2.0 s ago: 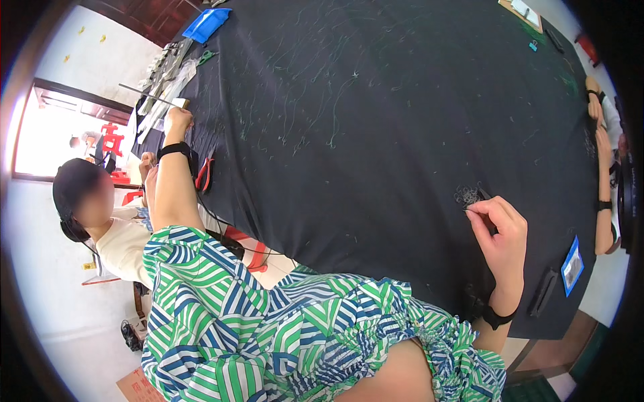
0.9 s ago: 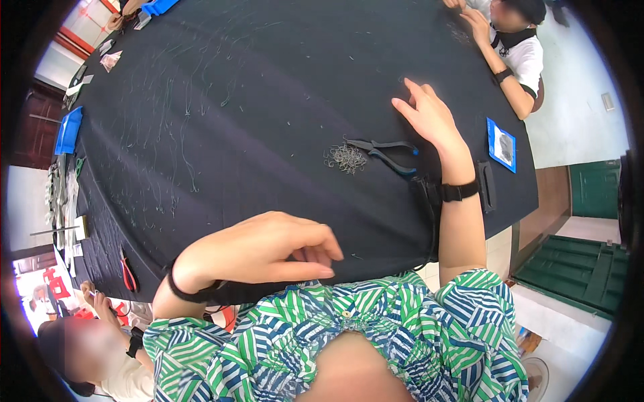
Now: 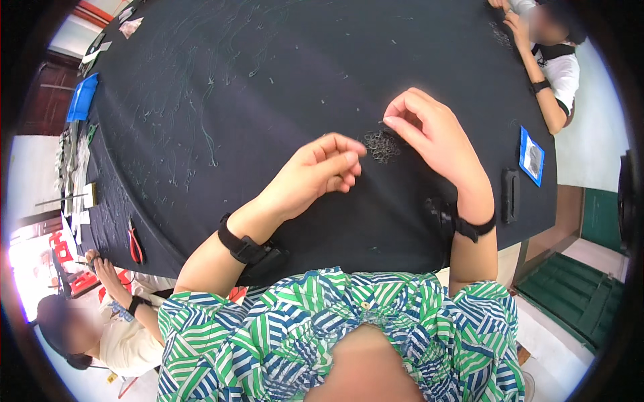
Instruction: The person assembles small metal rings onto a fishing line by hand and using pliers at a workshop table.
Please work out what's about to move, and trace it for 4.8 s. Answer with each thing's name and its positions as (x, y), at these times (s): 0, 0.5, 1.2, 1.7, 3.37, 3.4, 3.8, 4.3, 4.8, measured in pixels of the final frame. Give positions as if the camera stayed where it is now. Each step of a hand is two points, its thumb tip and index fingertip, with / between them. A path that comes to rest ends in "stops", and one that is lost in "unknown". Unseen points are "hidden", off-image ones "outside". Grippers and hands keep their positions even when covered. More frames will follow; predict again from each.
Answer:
thin green fishing line: (370, 127) (356, 143) (359, 129) (371, 134) (347, 196) (349, 197) (335, 145) (321, 193) (367, 164)
left hand: (354, 155)/(362, 151) (350, 145)/(348, 138) (349, 124)/(351, 124) (358, 128)/(366, 126) (363, 148)/(365, 134) (364, 149)/(365, 134) (305, 145)/(304, 136) (348, 172)/(350, 146) (362, 163)/(358, 165)
right hand: (396, 118)/(399, 116) (361, 145)/(359, 148) (392, 135)/(389, 130) (406, 129)/(399, 117) (386, 160)/(390, 157) (388, 162)/(392, 159) (394, 151)/(401, 149) (379, 163)/(385, 163) (389, 149)/(388, 143)

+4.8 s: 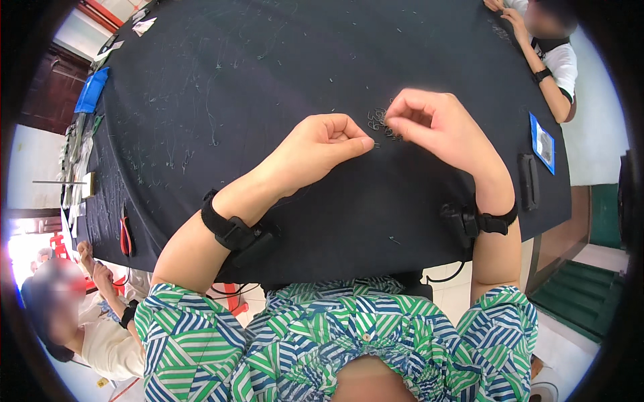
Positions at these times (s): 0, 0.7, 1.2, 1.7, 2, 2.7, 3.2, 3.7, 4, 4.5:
thin green fishing line: (375, 145) (356, 110) (344, 96) (346, 96) (345, 95) (362, 120) stops
left hand: (369, 143)/(366, 147) (343, 108)/(350, 117) (333, 95)/(339, 103) (333, 96)/(341, 103) (333, 97)/(341, 103) (359, 121)/(356, 126) (358, 121)/(355, 126) (359, 119)/(357, 125) stops
right hand: (397, 127)/(396, 122) (378, 114)/(378, 108) (372, 115)/(375, 108) (368, 119)/(370, 112) (372, 118)/(376, 111) (376, 115)/(384, 112) (383, 113)/(388, 109) (389, 111)/(395, 108) (375, 129)/(381, 124) (381, 127)/(388, 122)

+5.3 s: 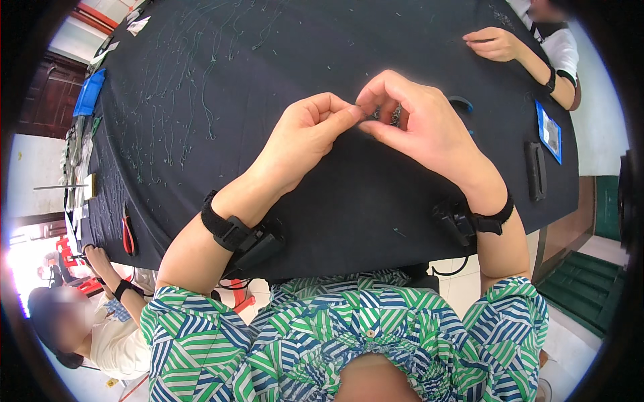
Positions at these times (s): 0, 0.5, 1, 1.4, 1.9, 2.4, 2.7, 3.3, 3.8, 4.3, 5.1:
thin green fishing line: (363, 114) (362, 110) (365, 109) (364, 109) (360, 101) (334, 133) (358, 85) (376, 88) (357, 137) (354, 142) (355, 143)
small metal hook: (365, 115) (362, 110) (365, 109) (364, 109) (360, 102) (343, 78) (340, 89) (356, 108) (364, 105) stops
left hand: (359, 111)/(359, 120) (357, 106)/(356, 117) (359, 106)/(360, 114) (359, 109)/(356, 114) (354, 102)/(355, 109) (330, 75)/(333, 82) (332, 84)/(333, 93) (349, 105)/(349, 108) (358, 106)/(361, 110) (362, 108)/(364, 110) (361, 110)/(360, 111)
right hand: (371, 122)/(371, 104) (376, 115)/(379, 108) (379, 113)/(382, 107) (377, 116)/(380, 106) (377, 120)/(373, 97) (341, 147)/(333, 161) (449, 61)/(426, 84) (427, 61)/(411, 52) (393, 91)/(391, 92) (382, 101)/(381, 99) (386, 111)/(387, 105)

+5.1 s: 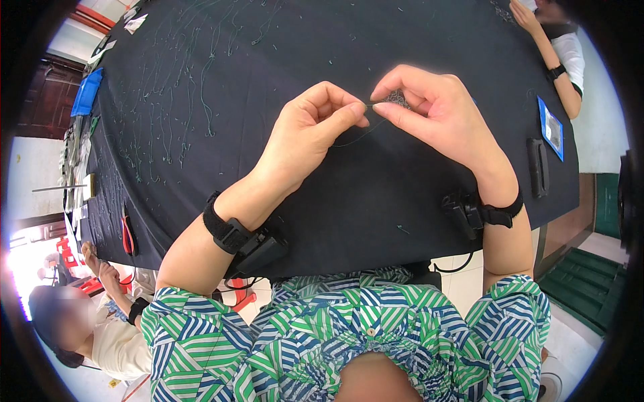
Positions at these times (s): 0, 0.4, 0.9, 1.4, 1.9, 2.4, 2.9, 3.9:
left hand: (361, 106)/(360, 107) (361, 105)/(362, 105) (363, 108)/(366, 107) (363, 110)/(366, 109) (362, 108)/(365, 111) (359, 104)/(359, 108) (358, 104)/(357, 109) (352, 109)/(346, 111)
right hand: (388, 108)/(388, 101) (391, 98)/(392, 95) (387, 102)/(388, 101) (386, 107)/(391, 107) (387, 100)/(388, 88) (370, 119)/(372, 99) (377, 107)/(378, 90) (376, 113)/(375, 105)

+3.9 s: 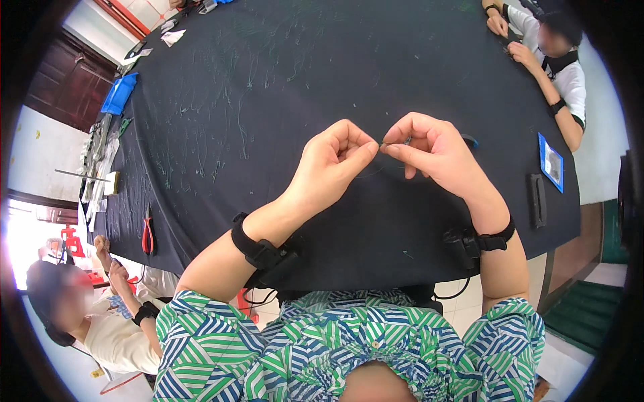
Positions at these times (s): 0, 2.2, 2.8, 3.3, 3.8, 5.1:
thin green fishing line: (374, 171) (380, 177) (372, 174) (358, 149) (363, 135) (369, 140)
small metal hook: (380, 147) hidden (379, 137) (364, 129) (360, 128) (369, 140)
left hand: (373, 147)/(368, 148) (379, 143)/(378, 145) (374, 138)/(373, 141) (359, 129)/(357, 132) (356, 129)/(350, 132) (363, 144)/(356, 145)

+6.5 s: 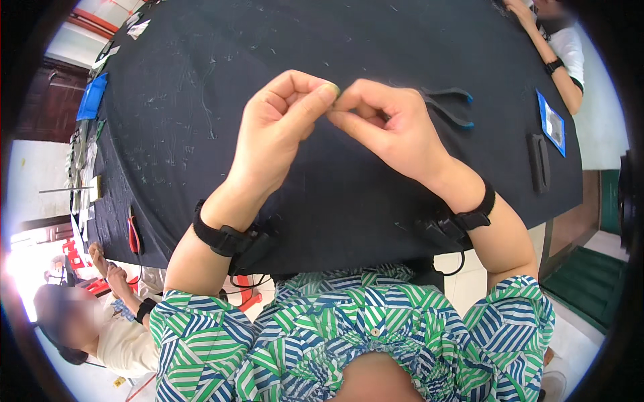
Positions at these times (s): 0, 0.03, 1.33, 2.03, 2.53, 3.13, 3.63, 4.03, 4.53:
thin green fishing line: (333, 105) (332, 105) (347, 97) (309, 155) (323, 138) (322, 137) (330, 137) (352, 96) (336, 101)
small metal hook: (338, 89) (338, 89) (341, 92) (329, 89) (334, 86) (332, 87) (341, 94) (353, 99) (338, 89)
left hand: (326, 89)/(331, 93) (328, 89)/(333, 93) (332, 91)/(339, 96) (322, 83)/(329, 88) (325, 86)/(331, 88) (323, 87)/(327, 88) (332, 94)/(333, 96) (342, 102)/(340, 104) (328, 92)/(329, 92)
right hand: (342, 119)/(345, 115) (343, 119)/(345, 116) (364, 98)/(368, 94) (358, 155)/(365, 144) (345, 108)/(333, 95) (347, 105)/(345, 109) (357, 101)/(360, 94) (361, 93)/(361, 88) (346, 117)/(356, 119)

